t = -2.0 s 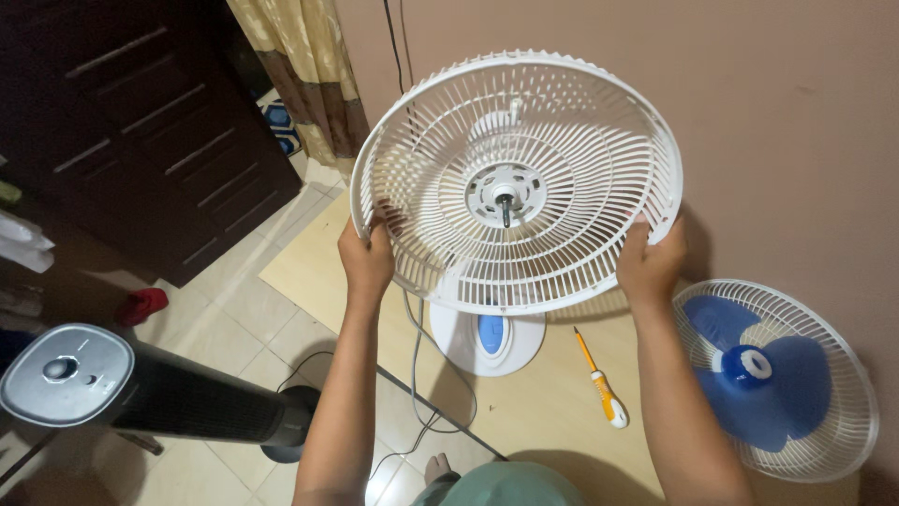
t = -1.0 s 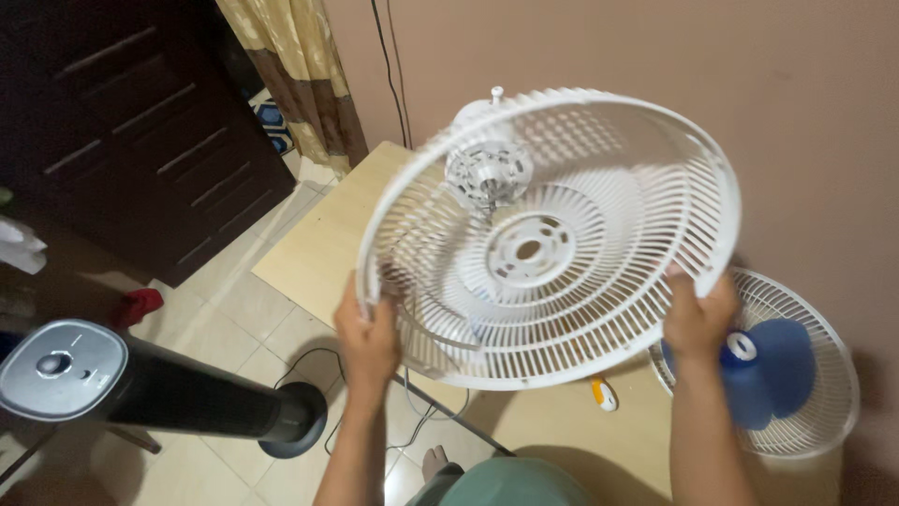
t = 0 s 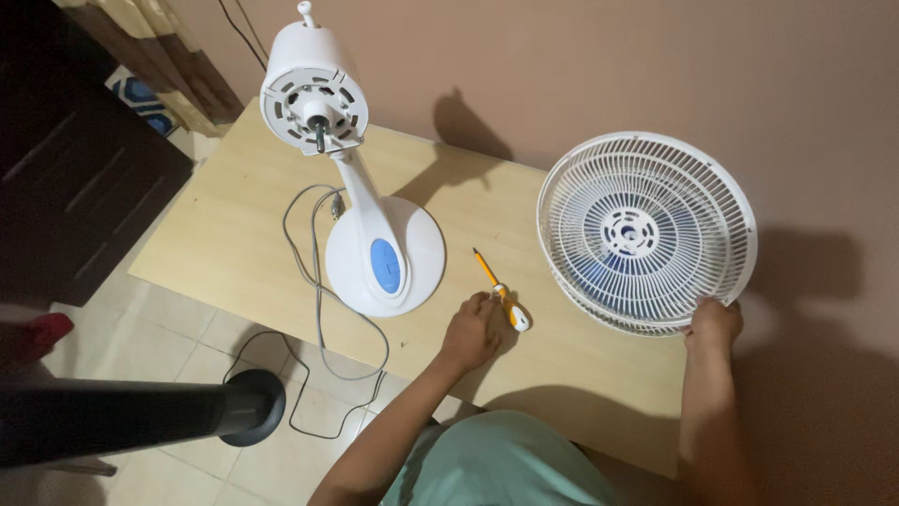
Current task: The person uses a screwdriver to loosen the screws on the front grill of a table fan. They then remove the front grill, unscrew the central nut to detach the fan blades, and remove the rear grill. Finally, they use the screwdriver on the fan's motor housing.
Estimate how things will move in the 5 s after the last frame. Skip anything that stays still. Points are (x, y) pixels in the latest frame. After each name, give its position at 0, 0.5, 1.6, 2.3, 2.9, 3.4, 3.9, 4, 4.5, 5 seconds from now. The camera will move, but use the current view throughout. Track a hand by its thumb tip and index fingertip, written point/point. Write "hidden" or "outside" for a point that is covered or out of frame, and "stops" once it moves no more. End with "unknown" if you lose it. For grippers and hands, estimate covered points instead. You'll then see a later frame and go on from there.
orange and white screwdriver: (501, 292) (499, 291) (489, 306) (460, 302) (396, 326) (313, 295) (291, 260) (303, 258) (325, 237) (366, 229)
left hand: (493, 336)/(497, 297) (504, 311)/(515, 292) (484, 316)/(498, 300) (433, 284)/(410, 244) (385, 276)/(406, 262) (346, 261)/(375, 260) (333, 233)/(356, 233) (333, 231)/(358, 227) (371, 226)/(389, 219) (400, 216)/(416, 209)
right hand: (703, 298)/(712, 282) (700, 302)/(704, 301) (696, 283)/(732, 276) (491, 341)/(484, 309) (457, 340)/(432, 333) (398, 303)/(391, 271) (386, 266)/(378, 270) (396, 262)/(386, 277) (391, 261)/(389, 241) (415, 252)/(418, 226)

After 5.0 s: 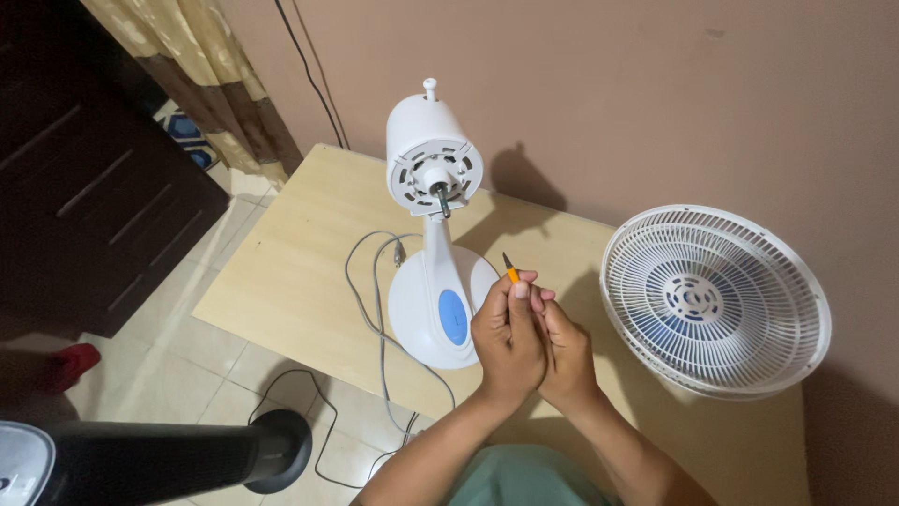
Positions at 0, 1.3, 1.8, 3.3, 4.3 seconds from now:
orange and white screwdriver: (530, 316) (517, 302) (511, 300) (508, 326) (523, 295)
left hand: (523, 287)/(536, 279) (507, 282)/(519, 270) (495, 277)/(513, 273) (453, 257)/(474, 275) (508, 268)/(530, 259)
right hand: (526, 319)/(526, 291) (516, 307)/(501, 306) (512, 293)/(504, 286) (511, 341)/(509, 324) (524, 289)/(510, 303)

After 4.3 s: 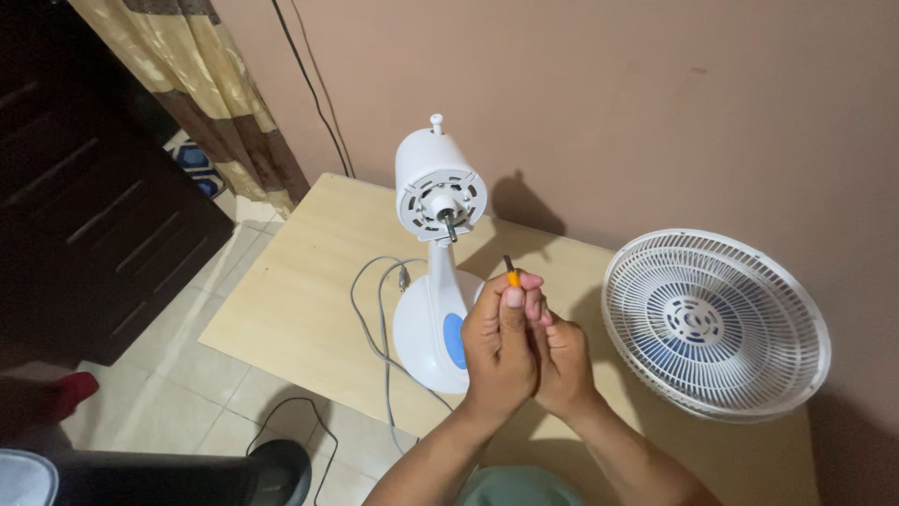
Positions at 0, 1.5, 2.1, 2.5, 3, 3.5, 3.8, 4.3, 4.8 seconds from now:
orange and white screwdriver: (531, 320) (523, 338) (527, 357) (532, 343) (555, 476) (615, 376) (539, 336) (534, 318) (518, 318)
left hand: (517, 294)/(538, 285) (484, 267)/(514, 265) (495, 271)/(509, 292) (496, 306)/(476, 276) (493, 490)/(491, 464) (449, 301)/(465, 305) (476, 260)/(489, 251) (493, 262)/(501, 253) (496, 276)/(508, 273)
right hand: (531, 315)/(518, 328) (522, 351)/(509, 325) (516, 367)/(512, 351) (527, 368)/(521, 353) (566, 505)/(564, 489) (620, 403)/(595, 363) (539, 363)/(533, 318) (532, 342)/(532, 302) (518, 344)/(518, 306)

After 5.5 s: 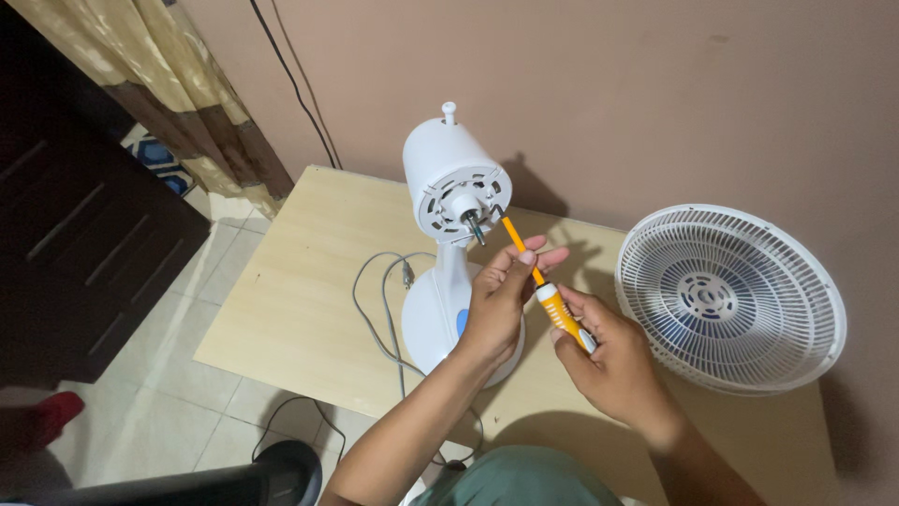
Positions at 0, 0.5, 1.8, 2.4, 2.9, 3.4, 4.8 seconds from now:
orange and white screwdriver: (545, 291) (541, 282) (563, 242) (560, 247) (571, 254) (566, 258) (564, 262)
left hand: (527, 253)/(544, 244) (523, 250)/(541, 243) (483, 273)/(479, 270) (561, 253)/(581, 249) (567, 266)/(581, 241) (566, 278)/(573, 245) (560, 275)/(557, 244)
right hand: (556, 332)/(558, 287) (553, 318)/(555, 278) (575, 272)/(588, 252) (586, 298)/(581, 257) (611, 319)/(628, 280) (595, 323)/(618, 284) (584, 320)/(614, 267)

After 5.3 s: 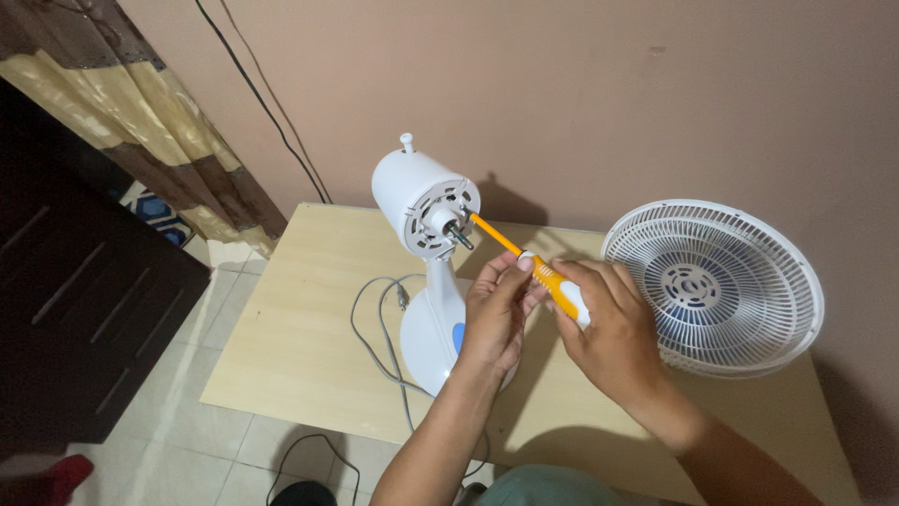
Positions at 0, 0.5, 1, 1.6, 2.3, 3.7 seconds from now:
left hand: (523, 264)/(518, 253) (520, 261)/(517, 251) (490, 259)/(483, 224) (492, 264)/(464, 215) (492, 257)/(461, 213) (490, 237)/(460, 215)
right hand: (556, 305)/(561, 262) (541, 307)/(561, 261) (554, 305)/(559, 266) (547, 293)/(557, 262) stops

